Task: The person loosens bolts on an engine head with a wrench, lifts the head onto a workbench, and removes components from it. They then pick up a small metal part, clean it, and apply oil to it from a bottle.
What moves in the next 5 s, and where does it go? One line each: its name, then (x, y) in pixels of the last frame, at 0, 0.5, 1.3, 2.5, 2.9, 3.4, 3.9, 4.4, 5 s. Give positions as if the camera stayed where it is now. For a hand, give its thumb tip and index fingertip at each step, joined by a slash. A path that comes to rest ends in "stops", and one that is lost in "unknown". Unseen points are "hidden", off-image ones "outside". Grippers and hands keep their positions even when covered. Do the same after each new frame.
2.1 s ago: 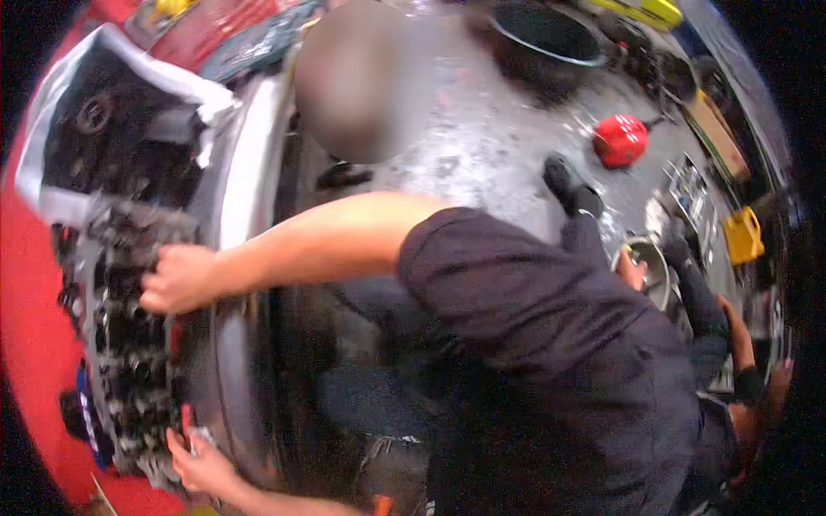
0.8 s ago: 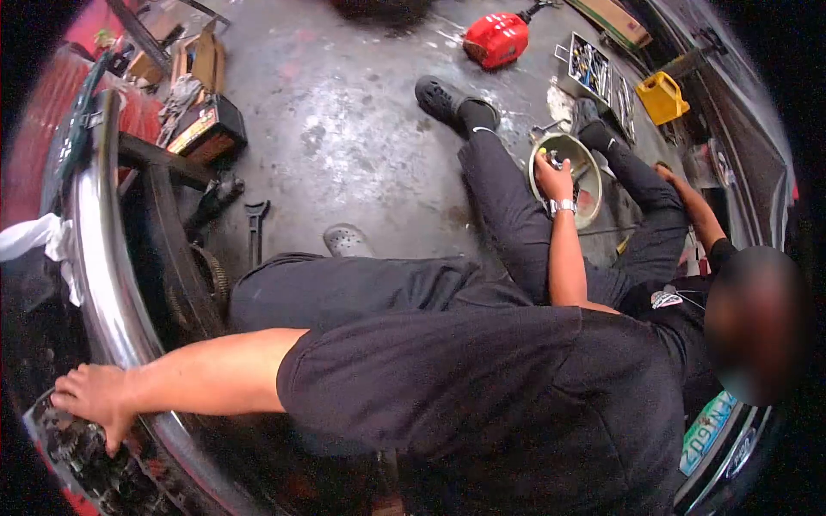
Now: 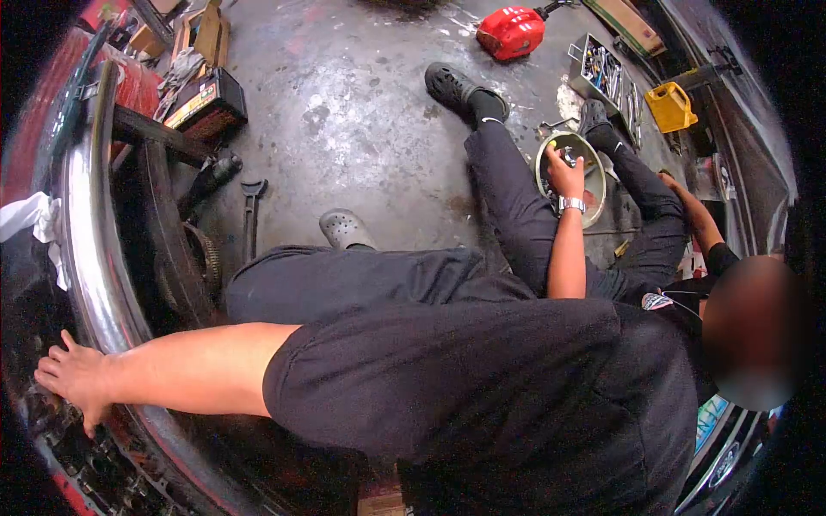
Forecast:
engine cylinder head: (80, 458) (141, 504) (138, 504) hidden hidden (117, 460) stops
left hand: (150, 515)/(150, 511) outside unknown
right hand: (95, 436)/(40, 371) (89, 418)/(35, 378) (94, 417)/(39, 372) (50, 264)/(40, 275) (165, 211)/(158, 188) (202, 260)/(187, 229) outside outside (285, 490)/(256, 469)

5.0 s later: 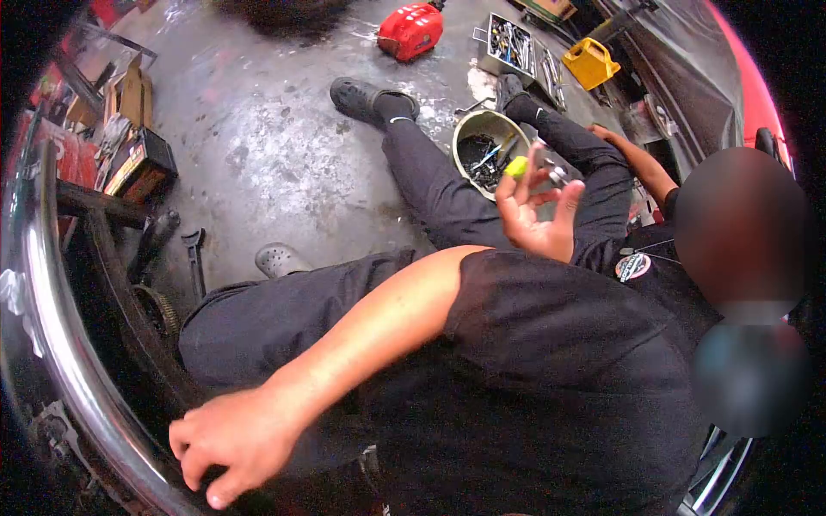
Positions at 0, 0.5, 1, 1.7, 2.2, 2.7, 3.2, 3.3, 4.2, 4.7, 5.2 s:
small metal camshaft cap: (555, 174) hidden hidden (477, 137) (422, 120) (371, 108) (173, 347) (185, 390) (219, 439) (233, 442) (247, 469)
left hand: (588, 197)/(521, 159) (276, 433)/(244, 426) (275, 436)/(249, 431) (282, 425)/(258, 420) (278, 421)/(254, 415) (281, 402)/(255, 397) (211, 372)/(176, 372) (209, 378)/(173, 376) (234, 430)/(211, 416) (239, 425)/(229, 411) (245, 423)/(236, 411)
right hand: (231, 509)/(207, 492) (89, 412)/(76, 361) (407, 114)/(414, 112) (483, 92)/(450, 127) (423, 103)/(454, 151) (305, 91)/(366, 111) (125, 262)/(173, 293) (126, 316)/(176, 343) (183, 346)/(210, 381) (204, 362)/(229, 387) (220, 402)/(242, 420)

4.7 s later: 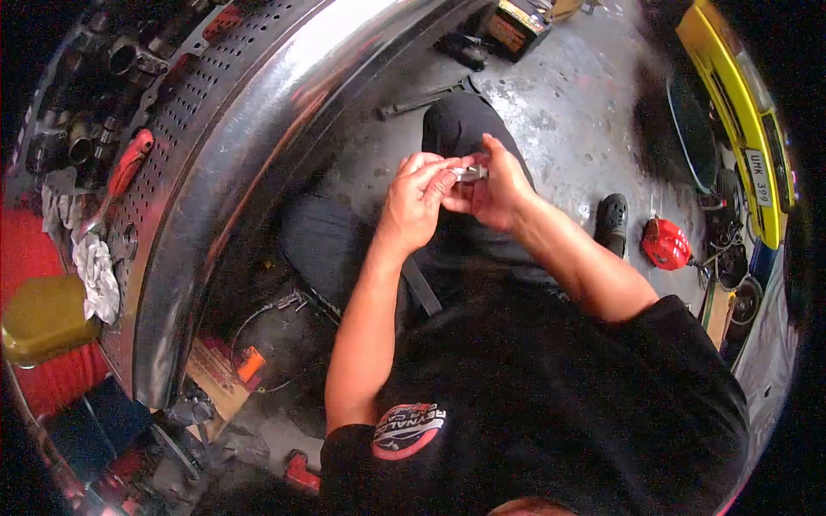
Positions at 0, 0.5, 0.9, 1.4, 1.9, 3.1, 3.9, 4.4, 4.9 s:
small metal camshaft cap: (469, 173) (455, 167) (449, 166) (487, 177) (472, 177) (449, 134) (441, 133) (436, 139) (462, 95)
long-nozzle air blow gun: (299, 299) (299, 299) (299, 299) (306, 301) (308, 329) (368, 283) (367, 274) (351, 293) (280, 381)
left hand: (454, 174)/(456, 162) (435, 178)/(439, 167) (304, 263)/(294, 255) (297, 300)/(291, 287) (301, 336)/(287, 319) (355, 343)/(338, 314) (355, 322)/(348, 305) (347, 347)/(333, 322) (291, 400)/(281, 394)
right hand: (486, 135)/(457, 158) (453, 150)/(435, 174) (446, 147)/(421, 170) (481, 157)/(461, 181) (469, 154)/(444, 180) (459, 109)/(436, 136) (444, 111)/(425, 139) (445, 117)/(431, 133) (481, 71)/(448, 91)

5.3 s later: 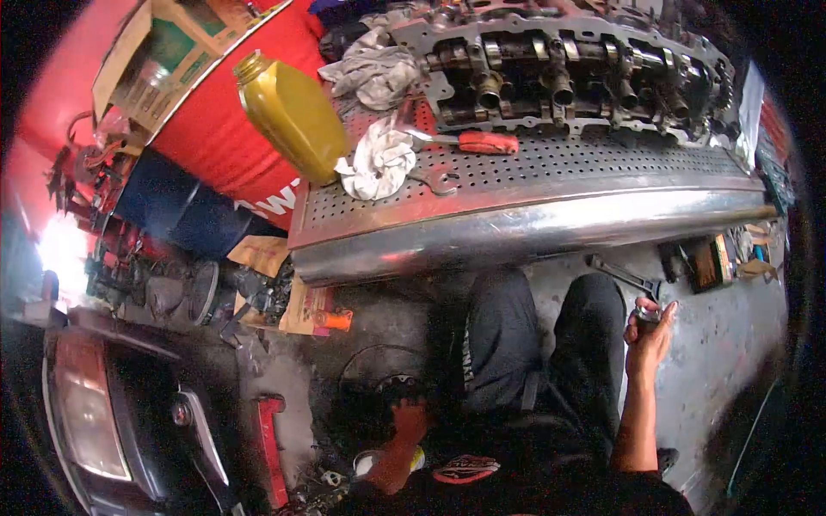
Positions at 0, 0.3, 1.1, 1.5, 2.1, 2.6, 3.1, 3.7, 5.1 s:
small metal camshaft cap: (648, 313) (646, 317) (655, 327) (644, 314) (633, 327) (626, 325) (621, 324) (619, 324) (612, 296)
yellow oil bottle: (293, 119) (293, 119) (278, 138) (225, 95) (240, 81) (241, 70) (240, 67) (285, 112) (293, 128)
left hand: (423, 409)/(420, 399) (401, 391)/(389, 384) (245, 163)/(238, 151) (223, 153)/(201, 155) (239, 139)/(222, 137) (245, 138)/(224, 132) (251, 138)/(230, 135) (255, 127)/(237, 134) (248, 92)/(215, 70)
right hand: (674, 302)/(641, 303) (673, 302)/(639, 304) (673, 312)/(646, 314) (663, 298)/(634, 302) (653, 311)/(623, 316) (646, 310)/(617, 317) (641, 311)/(612, 317) (639, 309)/(611, 316) (635, 272)/(596, 286)

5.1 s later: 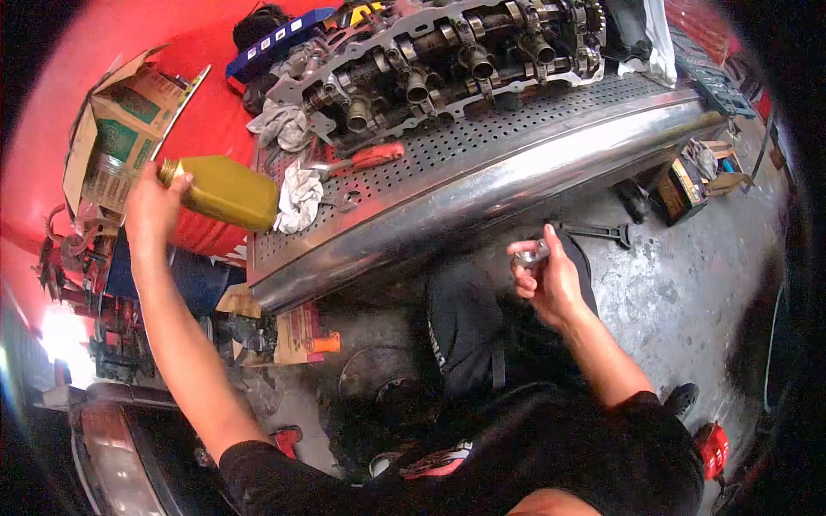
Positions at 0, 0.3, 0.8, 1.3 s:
small metal camshaft cap: (532, 254) (492, 233) (502, 227) (511, 225)
left hand: (182, 176)/(155, 163) (302, 213)/(280, 165) (495, 282)/(486, 225) (502, 276)/(496, 213)
right hand: (550, 225)/(512, 249) (514, 205)/(473, 230) (522, 203)/(480, 220) (538, 200)/(493, 217)

